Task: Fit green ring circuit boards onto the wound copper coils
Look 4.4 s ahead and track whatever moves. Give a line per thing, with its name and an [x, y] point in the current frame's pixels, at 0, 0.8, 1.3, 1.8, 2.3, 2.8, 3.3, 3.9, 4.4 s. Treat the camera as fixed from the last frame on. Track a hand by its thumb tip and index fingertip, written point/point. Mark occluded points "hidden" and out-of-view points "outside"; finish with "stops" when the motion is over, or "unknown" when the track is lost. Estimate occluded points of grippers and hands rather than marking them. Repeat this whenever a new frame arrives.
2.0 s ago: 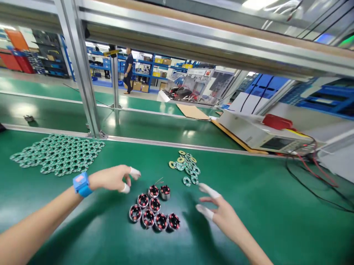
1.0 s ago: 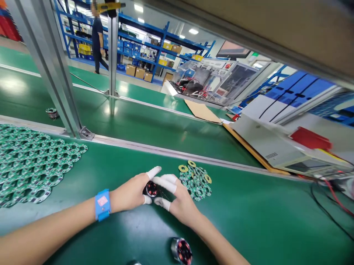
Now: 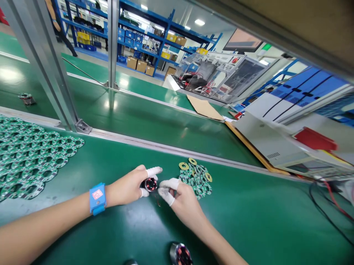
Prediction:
wound copper coil: [150, 184] [149, 182] [151, 189] [151, 189] [150, 187] [149, 189] [150, 188] [157, 191] [154, 192]
green ring circuit board: hidden hidden [188, 179] [161, 177] [168, 175] [152, 186] [153, 185] [157, 186] [154, 188]
left hand: [146, 192]/[161, 169] [144, 190]/[160, 166] [154, 174]/[154, 174] [157, 174]/[157, 181] [154, 204]/[151, 182] [150, 194]/[143, 188] [150, 194]/[143, 188] [148, 195]/[149, 199] [152, 200]/[157, 183]
right hand: [160, 188]/[159, 192] [163, 188]/[162, 197] [181, 178]/[178, 177] [171, 175]/[166, 165] [165, 178]/[165, 173] [156, 192]/[153, 178] [153, 192]/[149, 178] [154, 193]/[149, 179] [172, 213]/[163, 222]

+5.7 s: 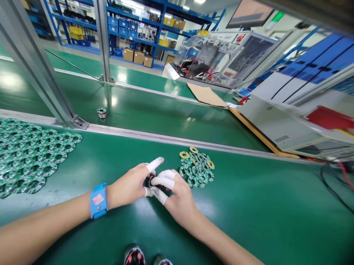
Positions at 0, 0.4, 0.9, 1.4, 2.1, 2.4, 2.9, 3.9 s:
green ring circuit board: hidden hidden hidden [171, 166] [161, 178] [162, 173] [150, 179] [151, 178]
left hand: [149, 189]/[162, 159] [151, 193]/[156, 179] [148, 187]/[149, 181] [149, 171]/[156, 170] [157, 174]/[154, 185] [156, 168]/[156, 179] [151, 188]/[143, 180] [148, 186]/[143, 180]
right hand: [153, 185]/[150, 185] [161, 187]/[152, 186] [156, 205]/[145, 199] [177, 167]/[174, 166] [164, 169]/[158, 170] [160, 177]/[162, 165] [150, 185]/[149, 171] [147, 184]/[147, 173]

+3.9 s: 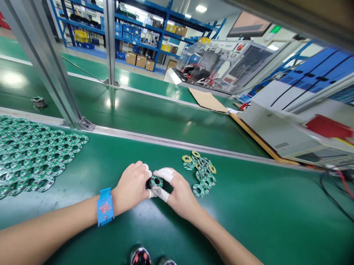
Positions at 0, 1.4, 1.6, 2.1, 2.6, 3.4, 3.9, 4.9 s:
wound copper coil: [154, 184] outside stops
wound copper coil: [141, 257] [152, 205] [156, 192] [153, 189] [152, 184] [151, 179] stops
green ring circuit board: [157, 182] [119, 119] stops
green ring circuit board: hidden hidden hidden hidden hidden [169, 174] [165, 174] [153, 177]
left hand: [152, 190]/[147, 183] [135, 141]/[137, 127] [145, 192]/[162, 166] [149, 198]/[165, 183] [146, 190]/[162, 180] [153, 192]/[151, 177] [160, 174]/[157, 180] [153, 190]/[148, 178]
right hand: [153, 187]/[152, 176] [161, 217]/[144, 205] [160, 199]/[151, 183] [169, 202]/[157, 199] [156, 216]/[150, 210] [173, 175]/[168, 170] [163, 178]/[165, 165] [152, 183]/[150, 172]

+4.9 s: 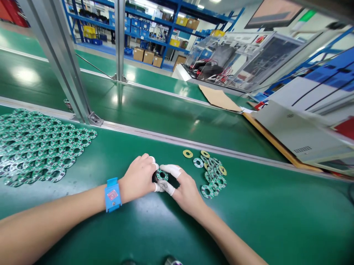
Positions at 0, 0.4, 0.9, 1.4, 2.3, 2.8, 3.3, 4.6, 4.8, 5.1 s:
wound copper coil: [159, 177] [166, 181] [168, 181] [169, 181] [158, 161] [40, 97] stops
wound copper coil: [173, 261] [173, 261] [173, 261] [173, 261] [173, 261] [167, 202] [158, 189] [160, 186] [160, 186] [160, 183]
green ring circuit board: [161, 175] [166, 177] [168, 177] [168, 177] [160, 158] [38, 93] stops
green ring circuit board: hidden hidden hidden hidden hidden hidden hidden [172, 185] [165, 182] [176, 180]
left hand: [160, 188]/[155, 176] [159, 188]/[158, 191] [157, 188]/[156, 190] [159, 188]/[159, 188] [158, 157]/[156, 156] [151, 173]/[162, 152] [155, 199]/[173, 178] [168, 173]/[166, 182] [163, 170]/[161, 180] [162, 196]/[157, 180]
right hand: [160, 181]/[157, 169] [165, 183]/[160, 169] [166, 183]/[159, 170] [164, 183]/[160, 169] outside [177, 214]/[162, 188] [163, 202]/[156, 193] [171, 178]/[168, 171] [165, 182]/[165, 169] [174, 181]/[173, 175]

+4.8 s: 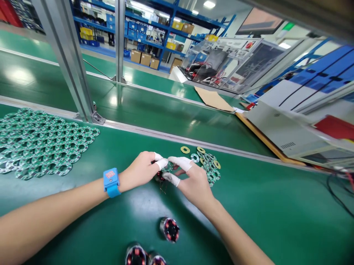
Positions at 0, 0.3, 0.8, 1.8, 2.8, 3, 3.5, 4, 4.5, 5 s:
wound copper coil: [161, 177] [161, 174] [161, 173] [169, 173] [135, 116] [51, 92] stops
wound copper coil: [170, 229] [170, 229] [170, 229] [170, 229] [165, 193] [166, 179] [163, 177] [162, 172] stops
green ring circuit board: [168, 167] [174, 166] [167, 168] [170, 168] [134, 112] [49, 88] stops
green ring circuit board with yellow back: [185, 149] [185, 149] [185, 149] [185, 149] [185, 149] [185, 149] [185, 149] [185, 149] [185, 149] [161, 154]
left hand: [164, 161]/[163, 171] [163, 187]/[158, 173] [163, 184]/[156, 174] [160, 180]/[159, 184] [139, 122]/[134, 110] [152, 172]/[166, 152] [160, 182]/[167, 175] [160, 181]/[164, 172] [149, 161]/[165, 158] [160, 155]/[156, 162]
right hand: [166, 172]/[165, 161] [174, 172]/[172, 167] [166, 177]/[165, 166] [167, 179]/[161, 165] [169, 204]/[161, 183] [172, 186]/[164, 169] [168, 191]/[159, 193] [186, 152]/[187, 148] [175, 150]/[175, 142] [164, 155]/[162, 155]

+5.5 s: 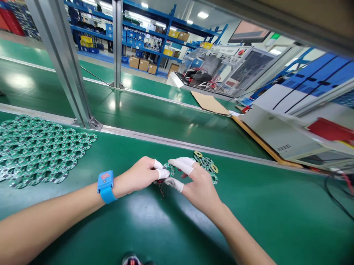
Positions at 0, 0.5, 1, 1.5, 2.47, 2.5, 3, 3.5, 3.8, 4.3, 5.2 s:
wound copper coil: [159, 180] [160, 177] [157, 177] [159, 176] [166, 171] [165, 163] [125, 120] stops
wound copper coil: hidden hidden hidden hidden hidden hidden [162, 198] [160, 177] [157, 177] [158, 176] [161, 178]
green ring circuit board with yellow back: [169, 169] [171, 171] [162, 174] [162, 174] [167, 169] [166, 161] [125, 116] stops
green ring circuit board: [193, 162] [193, 162] [193, 162] [193, 162] [193, 162] [193, 162] [193, 162] [193, 162] [193, 162] [193, 162] [171, 167]
left hand: [170, 172]/[161, 182] [161, 188]/[157, 176] [161, 184]/[155, 177] [159, 186]/[154, 176] [161, 170]/[163, 163] [161, 165]/[161, 159] [154, 153]/[155, 147] [154, 186]/[166, 177] [155, 185]/[162, 182] [156, 183]/[163, 178] [168, 168]/[162, 172]
right hand: [167, 176]/[168, 162] [169, 176]/[165, 171] [163, 180]/[161, 169] [160, 181]/[158, 170] [172, 242]/[159, 254] [170, 251]/[155, 260] [165, 203]/[154, 197] [163, 189]/[157, 172] [168, 179]/[158, 178] [173, 187]/[164, 177] [169, 172]/[169, 160]

